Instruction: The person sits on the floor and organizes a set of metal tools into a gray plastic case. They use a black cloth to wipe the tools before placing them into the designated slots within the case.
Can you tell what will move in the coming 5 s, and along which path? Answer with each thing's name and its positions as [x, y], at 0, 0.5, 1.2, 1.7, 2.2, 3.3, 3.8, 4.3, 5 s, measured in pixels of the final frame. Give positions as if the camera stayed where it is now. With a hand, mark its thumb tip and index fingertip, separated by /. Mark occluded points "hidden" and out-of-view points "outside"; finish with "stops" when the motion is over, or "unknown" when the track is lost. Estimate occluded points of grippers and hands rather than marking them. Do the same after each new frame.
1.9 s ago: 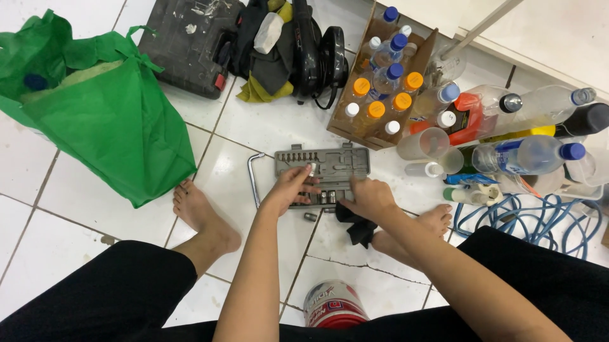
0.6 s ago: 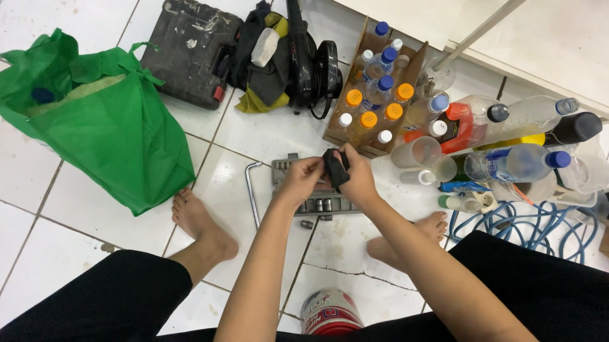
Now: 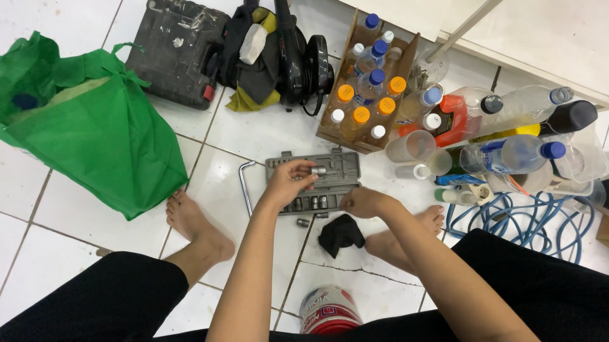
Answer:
black cloth: [341, 235] [341, 235] [341, 235] [341, 235] [341, 235] [318, 183] [341, 201] [336, 237] [336, 237]
large chrome socket: [318, 170] [328, 189] [342, 203] stops
metal socket: [303, 222] [303, 222] [303, 222] hidden hidden hidden hidden [263, 191] [261, 194]
metal socket: [322, 216] [322, 216] [322, 216] [322, 223] [313, 186] [301, 178] [291, 169] hidden hidden
left hand: [317, 178]/[316, 166] [323, 185]/[313, 166] [308, 227]/[294, 240] [308, 228]/[303, 235] [308, 185]/[310, 189] [311, 173]/[313, 178] [301, 158]/[304, 167] [276, 183]/[272, 191] [275, 192]/[269, 195]
right hand: [345, 207]/[343, 207] [329, 198]/[326, 181] [340, 207]/[343, 201] [329, 229]/[329, 224] [314, 194]/[317, 187] [313, 176]/[315, 160] [329, 188]/[327, 189] [315, 205]/[312, 202] [309, 181]/[312, 175]

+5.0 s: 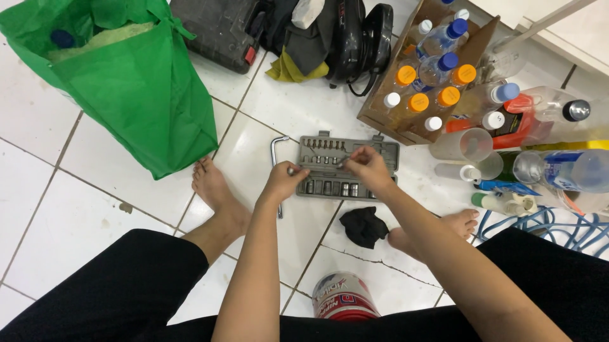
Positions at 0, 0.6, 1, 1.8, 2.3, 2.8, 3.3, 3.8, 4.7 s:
left hand: [307, 171]/[298, 173] [325, 185]/[317, 179] [317, 193]/[316, 183] [319, 176]/[316, 168] [329, 191]/[328, 183] [326, 189]/[327, 185] [321, 202]/[324, 186] [331, 203]/[336, 189] [342, 205]/[341, 183]
right hand: [344, 165]/[348, 158] [358, 159]/[356, 156] [357, 163]/[353, 159] [333, 193]/[332, 187] [364, 174]/[365, 171] [352, 179]/[352, 176] [338, 187]/[336, 185] [370, 170]/[362, 172] [371, 187]/[363, 184]

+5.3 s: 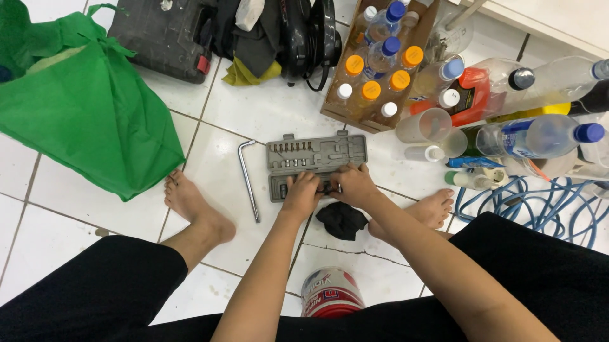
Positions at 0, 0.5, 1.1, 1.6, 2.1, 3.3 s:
left hand: [319, 194]/[319, 190] [319, 160]/[319, 169] [296, 166]/[299, 170] [297, 170]/[305, 175] [312, 170]/[323, 178] [332, 187]/[327, 178]
right hand: [332, 195]/[337, 190] [324, 172]/[324, 169] [337, 186]/[339, 181] [321, 186]/[319, 183] [318, 174]/[314, 164] [339, 189]/[338, 186]

